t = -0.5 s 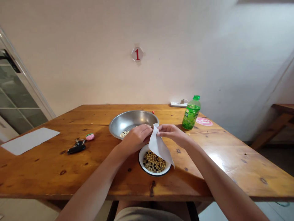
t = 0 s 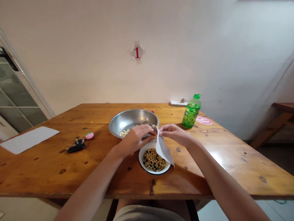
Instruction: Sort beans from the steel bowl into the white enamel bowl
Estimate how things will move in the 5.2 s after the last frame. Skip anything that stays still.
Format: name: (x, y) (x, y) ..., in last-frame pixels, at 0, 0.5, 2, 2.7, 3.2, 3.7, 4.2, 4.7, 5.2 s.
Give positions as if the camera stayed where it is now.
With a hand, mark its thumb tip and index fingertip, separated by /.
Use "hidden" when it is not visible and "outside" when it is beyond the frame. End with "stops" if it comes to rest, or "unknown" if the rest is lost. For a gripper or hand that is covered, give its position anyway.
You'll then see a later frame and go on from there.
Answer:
white paper tissue: (162, 146) (159, 143) (160, 147) (162, 148) (162, 143) (155, 144) (156, 143) (154, 149) (155, 150)
left hand: (156, 136)/(156, 136) (153, 134)/(156, 134) (154, 138)/(157, 135) (154, 135)/(153, 126) (155, 138)/(155, 132) (152, 135)/(155, 128) (153, 136)/(157, 124) (137, 132)/(138, 133) (140, 143)/(141, 140)
right hand: (158, 135)/(159, 136) (157, 136)/(160, 134) (156, 137)/(157, 138) (156, 137)/(158, 142) (158, 129)/(159, 137) (155, 134)/(156, 131) (156, 134)/(158, 134) (153, 139)/(157, 146) (152, 143)/(156, 142)

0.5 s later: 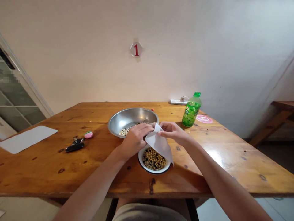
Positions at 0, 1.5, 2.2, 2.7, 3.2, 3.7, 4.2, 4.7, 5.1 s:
white paper tissue: (158, 142) (159, 146) (162, 147) (162, 141) (155, 143) (155, 142) (154, 148) stops
left hand: (153, 133)/(156, 133) (154, 137)/(157, 134) (154, 134)/(152, 125) (155, 137)/(155, 131) (151, 134)/(155, 127) (153, 135)/(156, 123) (136, 131)/(137, 132) (140, 141)/(141, 139) (138, 142)/(142, 142)
right hand: (157, 135)/(160, 133) (156, 136)/(157, 136) (155, 135)/(157, 141) (158, 128)/(158, 136) (155, 133)/(156, 130) (156, 133)/(157, 133) (153, 138)/(157, 145) (152, 142)/(156, 141) (153, 140)/(156, 139)

